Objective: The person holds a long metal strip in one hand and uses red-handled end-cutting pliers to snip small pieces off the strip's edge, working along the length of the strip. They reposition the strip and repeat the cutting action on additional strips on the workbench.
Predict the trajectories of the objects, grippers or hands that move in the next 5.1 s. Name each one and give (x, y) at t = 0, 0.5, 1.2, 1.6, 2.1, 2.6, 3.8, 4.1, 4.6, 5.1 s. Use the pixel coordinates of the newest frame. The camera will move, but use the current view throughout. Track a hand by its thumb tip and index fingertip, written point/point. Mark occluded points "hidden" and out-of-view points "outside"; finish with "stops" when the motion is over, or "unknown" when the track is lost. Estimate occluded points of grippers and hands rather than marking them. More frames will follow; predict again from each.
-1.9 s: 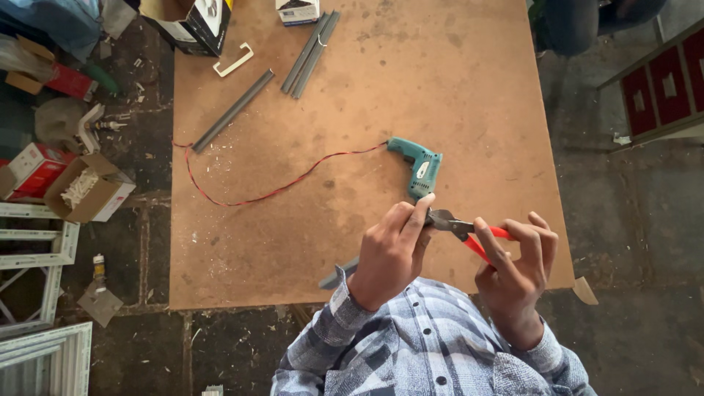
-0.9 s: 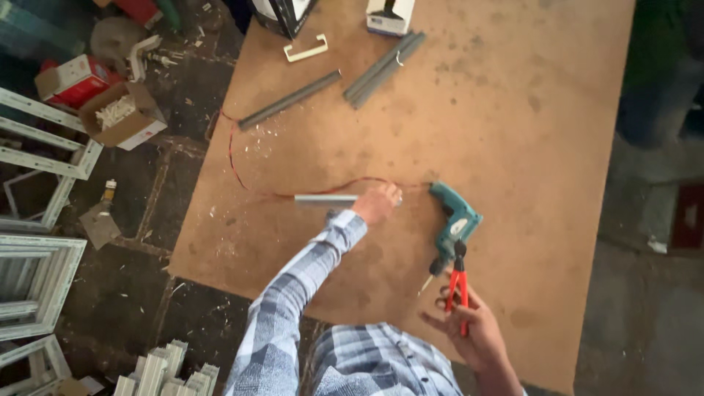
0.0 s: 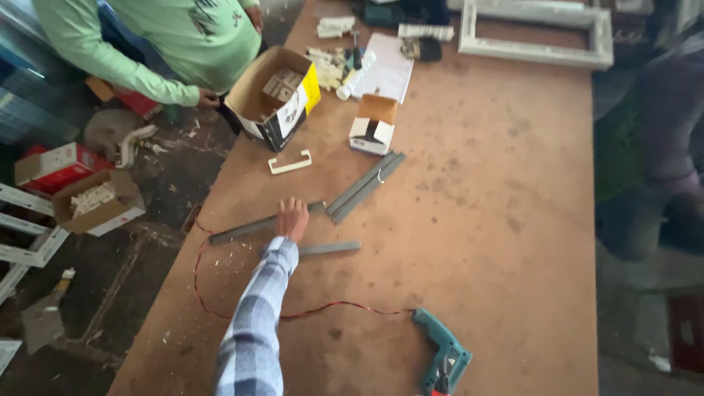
red-handled cutting pliers: (443, 384) outside outside outside outside outside outside outside outside outside
long grey metal channel strip: (267, 223) (328, 315) outside outside outside outside outside outside outside outside
left hand: (309, 200)/(308, 193) (341, 337)/(341, 317) outside outside outside outside outside outside outside outside
right hand: (414, 367)/(404, 319) outside outside outside outside outside outside outside outside outside

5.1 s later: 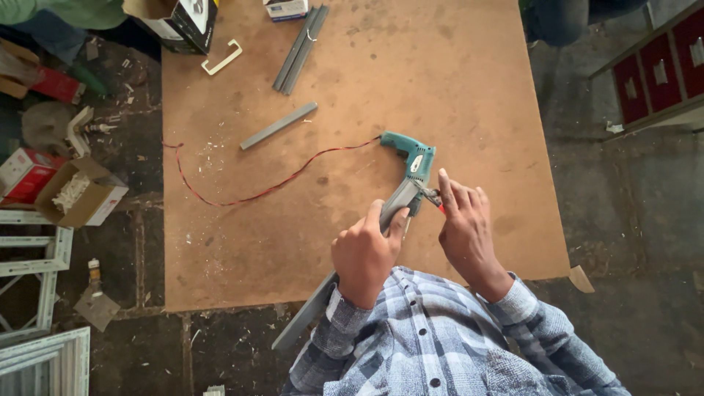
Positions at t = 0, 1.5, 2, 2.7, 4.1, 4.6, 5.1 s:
red-handled cutting pliers: (438, 202) (435, 224) (432, 228) (425, 222) (430, 247) (455, 212) (428, 236)
long grey metal channel strip: (345, 263) (341, 276) (349, 255) (378, 266) (395, 263) (346, 211) (352, 224)
left hand: (405, 212)/(383, 207) (394, 225)/(382, 222) (387, 220)/(375, 216) (416, 267)/(405, 245) (415, 279)/(416, 269) (367, 210)/(368, 190) (388, 232)/(375, 195)
right hand: (454, 217)/(443, 172) (439, 246)/(420, 211) (433, 257)/(414, 215) (411, 248)/(404, 208) (418, 272)/(398, 254) (451, 262)/(433, 189) (439, 276)/(411, 224)

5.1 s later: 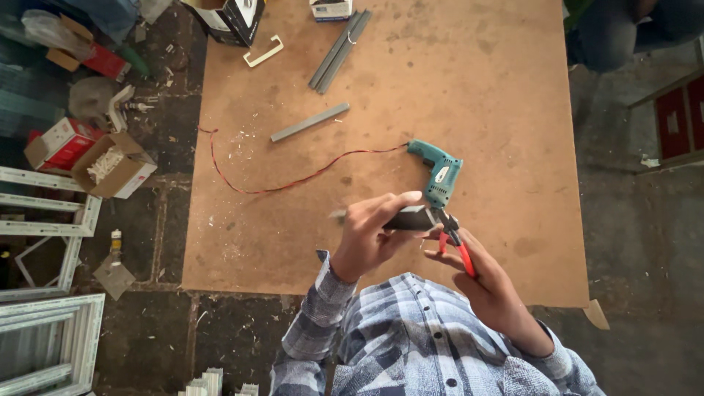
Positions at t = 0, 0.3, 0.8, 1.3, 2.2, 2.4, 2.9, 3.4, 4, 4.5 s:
red-handled cutting pliers: (455, 241) (458, 248) (463, 256) (477, 244) (458, 277) (457, 281) (457, 269) (456, 277) (469, 249) (475, 226)
long grey metal channel strip: (391, 219) (365, 229) (360, 236) (372, 235) (375, 219) (376, 218) (376, 220) (377, 221) (375, 237) (347, 250)
left hand: (423, 231)/(416, 194) (426, 235)/(422, 194) (418, 246)/(422, 207) (424, 243)/(409, 199) (426, 225)/(426, 212) (420, 234)/(434, 217) (422, 239)/(436, 216) (422, 243)/(438, 219) (417, 231)/(429, 204) (407, 232)/(423, 213)
right hand: (462, 281)/(441, 228) (465, 288)/(440, 234) (469, 282)/(451, 223) (486, 261)/(481, 211) (474, 297)/(446, 244) (476, 295)/(443, 247) (477, 281)/(452, 243) (468, 280)/(443, 250) (492, 257)/(464, 224) (499, 213)/(478, 199)

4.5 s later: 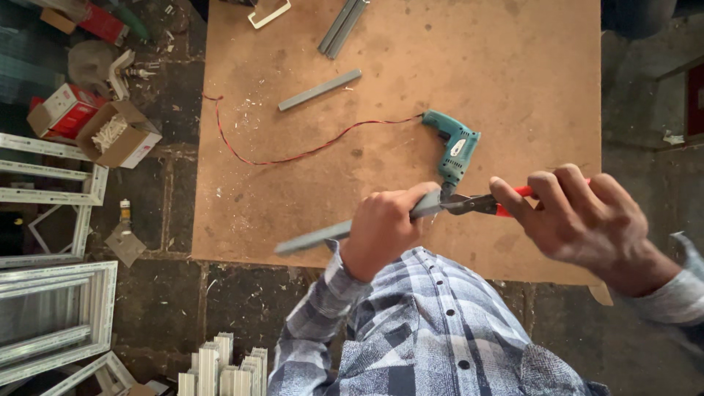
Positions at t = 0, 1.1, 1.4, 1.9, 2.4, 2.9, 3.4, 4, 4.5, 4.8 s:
red-handled cutting pliers: (497, 204) (478, 240) (468, 225) (468, 221) (468, 223) (463, 227) (462, 225) (469, 236) (453, 244) (454, 239)
long grey metal channel strip: (357, 225) (359, 213) (357, 214) (359, 215) (360, 214) (362, 214) (364, 219) (368, 205) (376, 204) (381, 204)
left hand: (421, 209)/(439, 189) (407, 206)/(426, 183) (412, 203)/(427, 179) (415, 204)/(427, 179) (418, 203)/(429, 180) (417, 205)/(432, 182) (411, 205)/(428, 181) (404, 206)/(425, 185) (416, 218)/(430, 203) (420, 217)/(432, 204)
right hand: (524, 191)/(502, 175) (486, 267)/(450, 212) (488, 236)/(465, 182) (490, 230)/(469, 180) (486, 233)/(460, 186) (466, 241)/(457, 210) (457, 229)/(472, 220) (454, 245)/(461, 250) (439, 257)/(447, 274) (444, 246)/(433, 265)

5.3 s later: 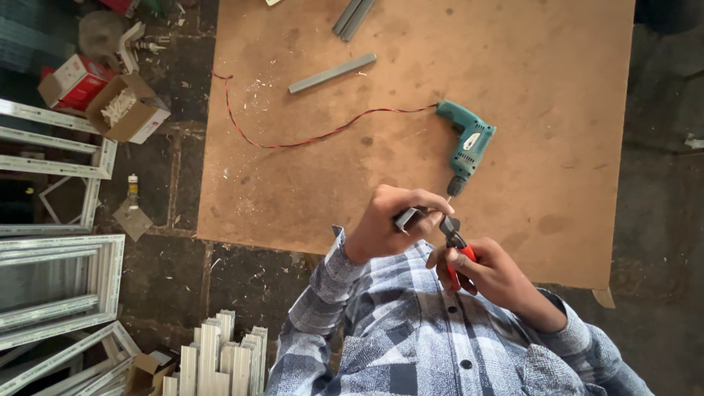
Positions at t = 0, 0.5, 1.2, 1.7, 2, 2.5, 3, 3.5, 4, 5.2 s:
red-handled cutting pliers: (458, 249) (457, 247) (493, 204) (457, 190) (476, 189) (491, 184) (477, 192) (456, 210) (473, 195) (471, 183)
long grey metal channel strip: (407, 219) (388, 206) (395, 237) (389, 210) (408, 211) (384, 201) (379, 208) (367, 206) (405, 193) (418, 196)
left hand: (433, 214)/(445, 207) (430, 207)/(435, 200) (457, 243)/(453, 208) (414, 213)/(420, 202) (433, 217)/(444, 200) (437, 204)/(432, 175) (431, 222)/(418, 170) (410, 207)/(416, 193) (420, 189)/(418, 202) (429, 177)/(436, 175)
right hand: (447, 251)/(432, 270) (455, 242)/(435, 271) (482, 209)/(472, 194) (460, 231)/(443, 196) (445, 224)/(430, 168) (472, 234)/(458, 170) (478, 244)/(451, 175) (461, 258)/(427, 198) (479, 247)/(449, 189) (488, 206)/(478, 164)

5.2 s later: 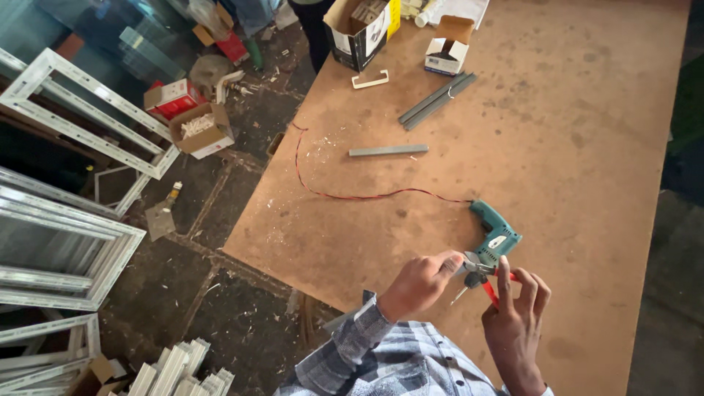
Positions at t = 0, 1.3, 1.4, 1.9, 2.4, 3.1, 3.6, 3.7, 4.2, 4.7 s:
red-handled cutting pliers: (492, 277) (498, 276) (498, 278) (501, 280) (498, 280) (499, 289) (500, 280) (500, 278) (513, 277) (523, 289)
long grey metal channel strip: (442, 272) (451, 272) (450, 274) (451, 273) (446, 265) (394, 288) (446, 250) (447, 247) (460, 260) (480, 271)
left hand: (457, 257)/(463, 259) (458, 251)/(465, 258) (459, 253)/(464, 267) (457, 251)/(466, 259) (460, 250)/(462, 253) (464, 258)/(473, 265) (448, 233)/(463, 240) (451, 228)/(467, 235) (465, 240)/(481, 238) (480, 256)/(492, 255)
right hand: (503, 304)/(502, 261) (512, 304)/(502, 263) (518, 304)/(503, 266) (518, 304)/(505, 264) (518, 303)/(501, 262) (498, 305)/(489, 273) (526, 310)/(510, 261) (528, 307)/(512, 257) (539, 304)/(531, 260) (543, 313)/(534, 270)

